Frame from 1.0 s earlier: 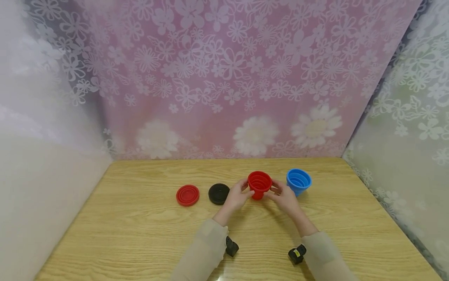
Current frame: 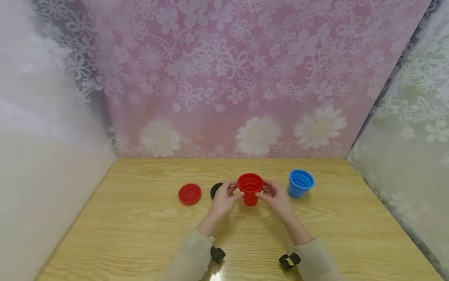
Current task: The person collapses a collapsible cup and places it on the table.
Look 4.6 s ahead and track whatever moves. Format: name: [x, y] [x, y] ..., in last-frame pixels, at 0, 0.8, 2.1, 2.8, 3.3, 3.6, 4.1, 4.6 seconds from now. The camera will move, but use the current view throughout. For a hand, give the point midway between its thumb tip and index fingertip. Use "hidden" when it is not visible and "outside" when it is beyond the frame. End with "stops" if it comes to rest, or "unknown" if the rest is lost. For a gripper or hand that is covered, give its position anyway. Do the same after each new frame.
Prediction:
red collapsible cup: [250, 188] [237, 192] [233, 190] [233, 197] [232, 197] [232, 197] [233, 192] [235, 188]
left hand: [246, 186] [233, 181] [232, 179] [234, 184] [233, 184] [233, 183] [230, 181] [229, 180]
right hand: [263, 186] [251, 183] [243, 178] [242, 183] [242, 183] [242, 185] [243, 182] [246, 180]

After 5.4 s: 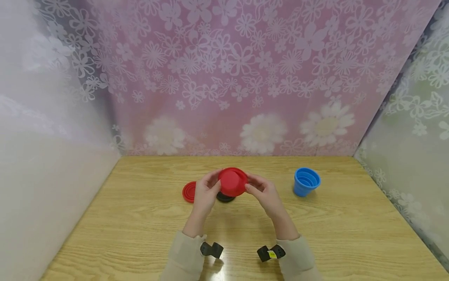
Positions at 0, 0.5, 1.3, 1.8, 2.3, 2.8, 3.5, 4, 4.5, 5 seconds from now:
red collapsible cup: [233, 182] [237, 183] [240, 191] [239, 187] [233, 177] [233, 177] [237, 183] [239, 186] [238, 192] [239, 195]
left hand: [228, 175] [233, 176] [235, 184] [234, 177] [228, 171] [228, 172] [231, 181] [237, 180] [235, 182] [239, 181]

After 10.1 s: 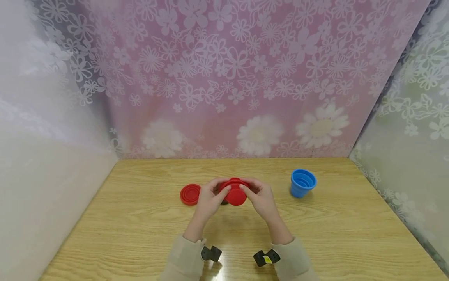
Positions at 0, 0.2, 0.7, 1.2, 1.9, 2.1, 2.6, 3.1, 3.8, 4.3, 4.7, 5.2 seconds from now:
red collapsible cup: [235, 191] [234, 190] [233, 190] [233, 191] [235, 189] [235, 188] [229, 181] [231, 182] [236, 188] [232, 182] stops
left hand: [236, 184] [236, 182] [233, 180] [232, 180] [234, 181] [233, 180] [226, 173] [226, 176] [229, 186] [226, 174] stops

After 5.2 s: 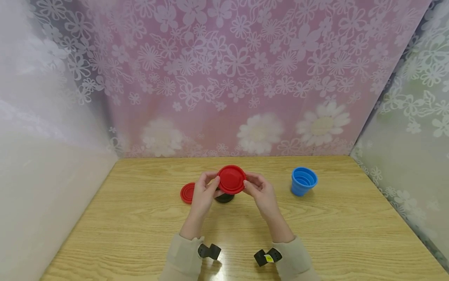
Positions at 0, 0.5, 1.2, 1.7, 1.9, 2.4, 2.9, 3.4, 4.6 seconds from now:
red collapsible cup: [232, 180] [233, 183] [236, 190] [235, 191] [235, 191] [235, 193] [234, 194] [234, 193] [237, 187]
left hand: [225, 176] [226, 178] [233, 180] [234, 181] [235, 181] [235, 183] [235, 184] [234, 183] [231, 181]

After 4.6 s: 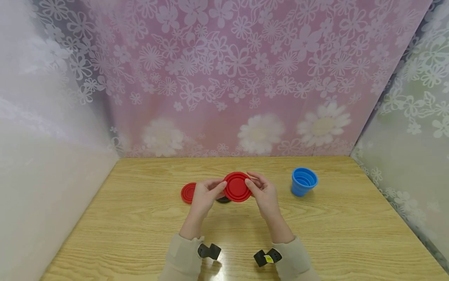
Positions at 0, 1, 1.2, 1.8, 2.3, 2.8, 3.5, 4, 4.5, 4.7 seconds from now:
red collapsible cup: [237, 187] [233, 182] [233, 182] [240, 183] [245, 186] [250, 185] [254, 186] [256, 190] stops
left hand: [231, 181] [227, 178] [227, 179] [233, 180] [238, 183] [245, 182] [250, 185] stops
right hand: [250, 176] [250, 179] [251, 179] [258, 177] [261, 180] [265, 180] [269, 182] [269, 186] stops

